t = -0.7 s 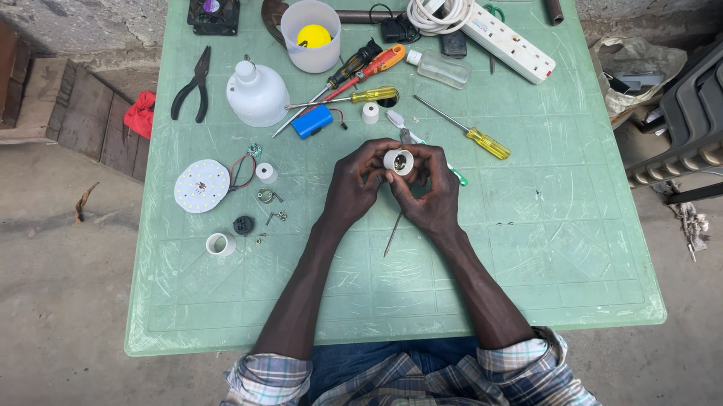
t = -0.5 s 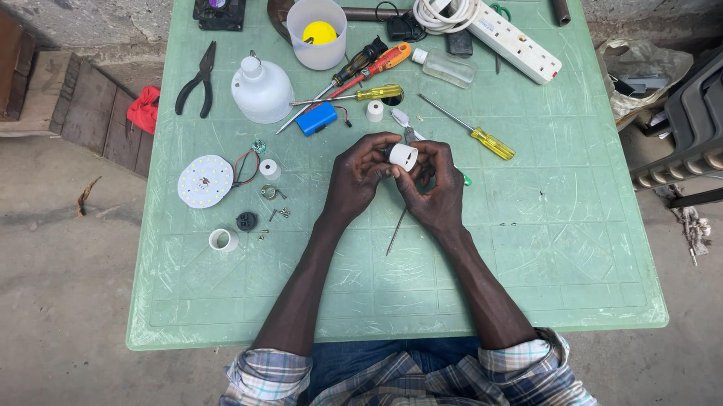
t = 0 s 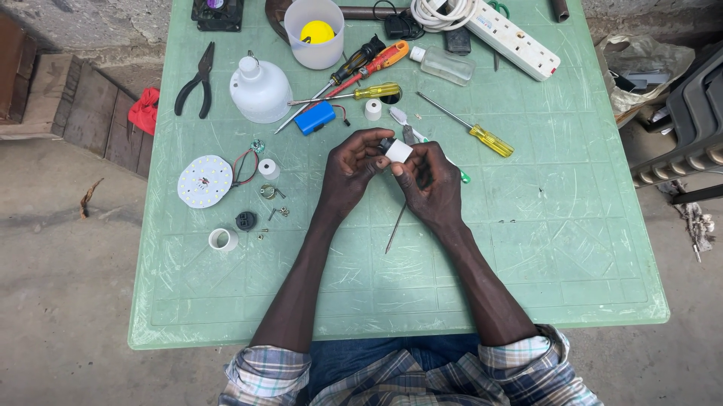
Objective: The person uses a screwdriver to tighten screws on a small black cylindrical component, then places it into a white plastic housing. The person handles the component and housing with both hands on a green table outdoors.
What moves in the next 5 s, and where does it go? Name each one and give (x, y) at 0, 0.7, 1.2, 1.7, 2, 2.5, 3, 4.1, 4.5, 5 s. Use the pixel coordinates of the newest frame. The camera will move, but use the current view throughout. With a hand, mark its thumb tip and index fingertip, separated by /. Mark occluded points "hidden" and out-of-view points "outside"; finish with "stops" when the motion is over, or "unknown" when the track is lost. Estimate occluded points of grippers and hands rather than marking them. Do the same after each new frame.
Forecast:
white lamp socket housing with black insert: (396, 150) (393, 152) (393, 153) (384, 147) (371, 144) (360, 145) (344, 135) (366, 150) (368, 152) (370, 154)
small white plastic socket cap: (374, 109) (374, 109) (374, 109) (374, 109) (374, 109) (374, 109) (382, 124) (388, 146) (389, 151) (389, 153)
left hand: (391, 156)/(391, 130) (374, 142)/(392, 134) (375, 143)/(394, 133) (388, 156)/(381, 112) (386, 156)/(374, 123) (378, 154)/(365, 127) (360, 140)/(341, 114) (380, 157)/(370, 129) (384, 163)/(375, 134) (385, 164)/(378, 134)
right hand: (395, 164)/(406, 156) (401, 167)/(395, 177) (399, 167)/(396, 179) (394, 167)/(395, 162) (407, 156)/(406, 152) (405, 122)/(410, 111) (376, 132)/(371, 116) (389, 157)/(388, 134) (389, 158)/(385, 139) (397, 147)/(388, 153)

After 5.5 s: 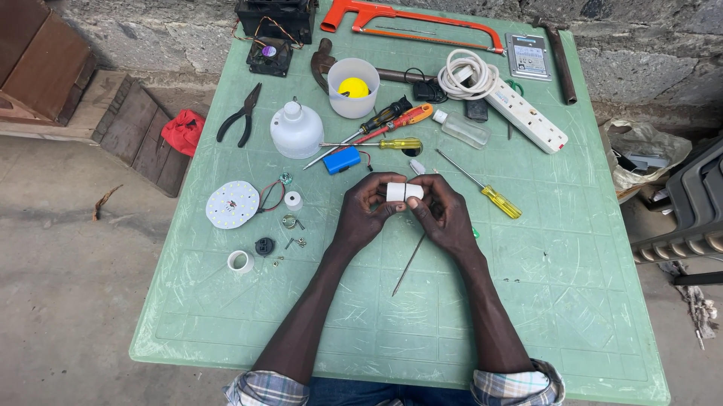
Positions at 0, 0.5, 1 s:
left hand: (409, 203)/(404, 176) (407, 205)/(405, 178) (403, 195)/(388, 167)

